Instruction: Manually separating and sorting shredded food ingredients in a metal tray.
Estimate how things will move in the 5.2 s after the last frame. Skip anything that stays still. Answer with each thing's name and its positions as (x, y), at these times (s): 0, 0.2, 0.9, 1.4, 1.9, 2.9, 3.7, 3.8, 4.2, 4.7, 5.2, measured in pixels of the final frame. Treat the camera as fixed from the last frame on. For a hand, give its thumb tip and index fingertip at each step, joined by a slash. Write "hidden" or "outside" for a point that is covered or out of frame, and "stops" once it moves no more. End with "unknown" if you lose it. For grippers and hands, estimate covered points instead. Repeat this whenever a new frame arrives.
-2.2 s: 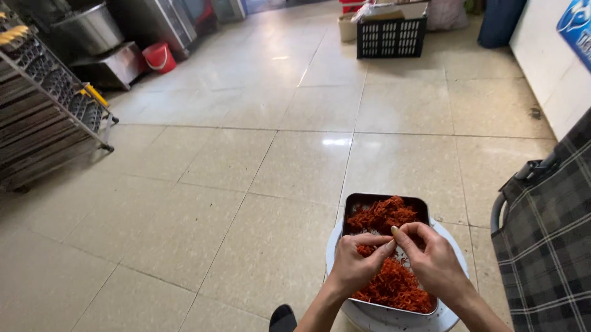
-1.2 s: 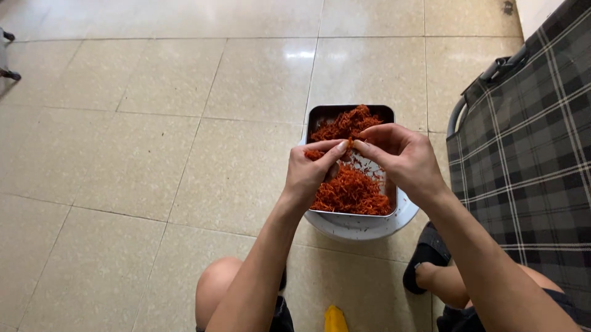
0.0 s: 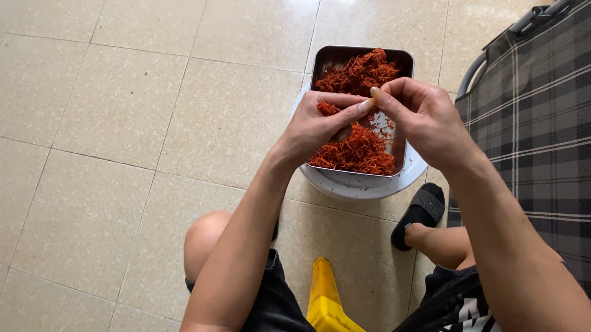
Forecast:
clump of red shredded food: (371, 103) (373, 104) (371, 98) (371, 98) (369, 100) (371, 98) (368, 92) (369, 90) (374, 91) (350, 88) (359, 122)
left hand: (363, 108)/(372, 102) (365, 108)/(374, 106) (363, 98)/(369, 96) (365, 102)/(370, 98) (366, 104)/(370, 101) (366, 101)/(371, 101) (360, 92)/(366, 93) (361, 90)/(367, 94) (363, 91)/(367, 98) (349, 83)/(352, 94) (357, 123)/(351, 126)
right hand: (378, 97)/(373, 104) (380, 99)/(372, 106) (379, 94)/(376, 96) (377, 93)/(373, 98) (375, 96)/(373, 99) (375, 93)/(378, 94) (378, 88)/(376, 95) (379, 87)/(375, 93) (380, 87)/(372, 95) (393, 83)/(388, 92) (383, 120)/(377, 102)

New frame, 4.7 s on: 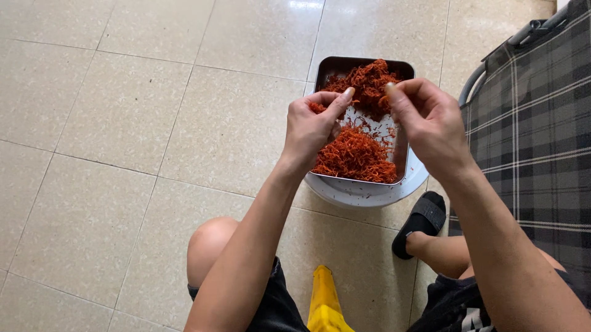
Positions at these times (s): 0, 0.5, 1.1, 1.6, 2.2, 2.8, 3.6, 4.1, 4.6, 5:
clump of red shredded food: (351, 97) (359, 130) (364, 114) (366, 108) (371, 111) (376, 104) (379, 110) (372, 113) (376, 113) (380, 106)
left hand: (350, 92)/(353, 103) (357, 131)/(351, 134) (351, 108)/(362, 108) (357, 112)/(367, 96) (364, 115)/(374, 97) (360, 106)/(373, 104) (367, 119)/(367, 114) (364, 123)/(363, 115) (366, 123)/(363, 117) (360, 117)/(363, 112)
right hand: (393, 94)/(388, 101) (383, 128)/(377, 111) (381, 114)/(378, 114) (399, 90)/(392, 104) (379, 104)/(380, 110) (390, 96)/(383, 103) (397, 95)/(392, 106) (399, 90)/(394, 104) (389, 99)/(384, 108) (395, 94)/(387, 103)

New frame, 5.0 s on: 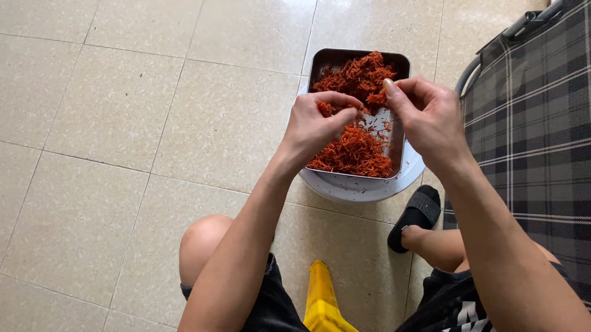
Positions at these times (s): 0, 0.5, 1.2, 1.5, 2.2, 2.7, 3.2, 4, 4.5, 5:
clump of red shredded food: (375, 100) (372, 104) (371, 99) (368, 102) (367, 102) (370, 96) (374, 103) (367, 98) (365, 98) (362, 101)
left hand: (354, 111)/(358, 106) (358, 106)/(365, 96) (356, 105)/(361, 101) (359, 110)/(364, 106) (356, 108)/(359, 105) (353, 102)/(358, 98) (359, 110)/(364, 108) (355, 107)/(360, 104) (353, 100)/(356, 99) (350, 98)/(353, 95)
right hand: (390, 87)/(382, 96) (384, 89)/(375, 105) (387, 88)/(374, 102) (397, 80)/(391, 86) (403, 79)/(394, 86) (391, 84)/(384, 92) (384, 86)/(377, 98) (400, 80)/(396, 69) (372, 103)/(367, 99) (369, 105)/(367, 99)

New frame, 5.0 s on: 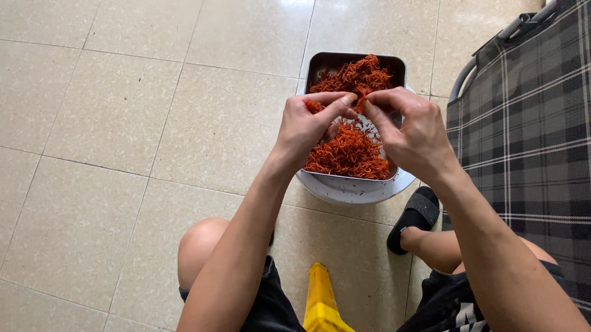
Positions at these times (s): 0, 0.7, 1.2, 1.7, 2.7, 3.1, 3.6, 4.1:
clump of red shredded food: (360, 103) (363, 107) (358, 112) (353, 118) (352, 110) (355, 111) (359, 109) (360, 107)
left hand: (348, 100)/(352, 97) (343, 102)/(344, 97) (353, 108)/(354, 106) (342, 112)/(345, 118) (341, 112)/(353, 103) (355, 115)/(364, 95) (348, 114)/(354, 85) (354, 115)/(361, 87)
right hand: (367, 107)/(366, 101) (374, 109)/(372, 104) (364, 120)/(367, 115) (372, 126)/(366, 120) (370, 118)/(367, 109) (363, 114)/(363, 107) (372, 110)/(371, 106) (374, 108)/(368, 106)

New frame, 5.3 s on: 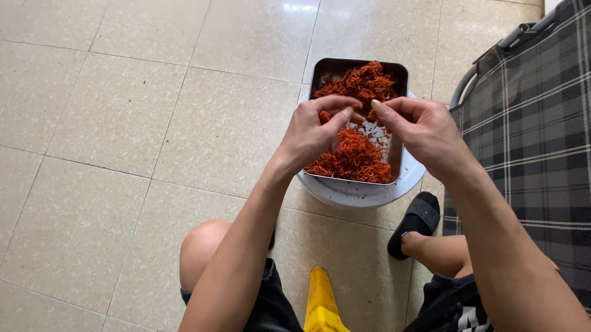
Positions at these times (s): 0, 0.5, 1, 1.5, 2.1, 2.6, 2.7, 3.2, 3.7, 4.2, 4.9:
clump of red shredded food: (369, 113) (356, 111) (353, 121) (327, 116) (330, 117) (362, 118) (361, 118) (362, 115) (365, 115) (361, 115) (361, 111)
left hand: (346, 111)/(356, 102) (351, 105)/(359, 115) (353, 119)/(353, 128) (354, 107)/(348, 116) (357, 109)/(351, 115) (358, 122)/(359, 121) (357, 121)/(359, 123) (354, 115)/(361, 115) (361, 118)/(366, 116) (356, 115)/(361, 115) (354, 111)/(358, 109)
right hand: (380, 108)/(371, 119) (374, 117)/(378, 121) (379, 115)/(372, 116) (373, 127)/(375, 113) (376, 140)/(374, 140) (371, 120)/(367, 117) (371, 119)/(366, 116) (376, 110)/(371, 110) (370, 110)/(367, 116) (369, 111)/(366, 118) (372, 107)/(368, 119)

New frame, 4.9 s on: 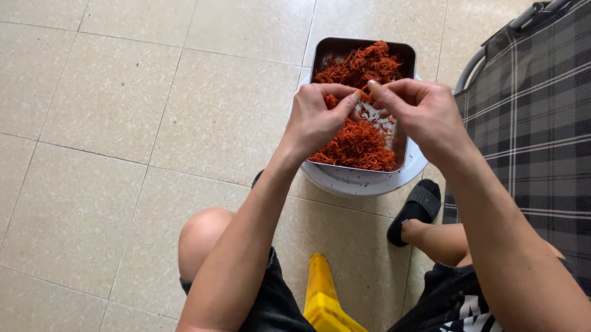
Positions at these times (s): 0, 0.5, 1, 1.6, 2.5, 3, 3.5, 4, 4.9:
clump of red shredded food: (365, 95) (360, 90) (366, 90) (358, 84) (332, 139) (342, 119) (366, 101) (363, 95) (371, 101)
left hand: (358, 95)/(361, 92) (353, 87)/(356, 87) (358, 88)/(364, 90) (354, 83)/(355, 86) (323, 95)/(351, 115) (327, 79)/(367, 119) (354, 92)/(363, 100) (348, 96)/(356, 92) (362, 102)/(366, 99)
right hand: (377, 90)/(372, 103) (381, 89)/(381, 83) (378, 91)/(376, 94) (387, 84)/(382, 91) (369, 134)/(365, 128) (353, 118)/(350, 111) (377, 91)/(367, 96) (380, 94)/(374, 98) (379, 91)/(374, 106)

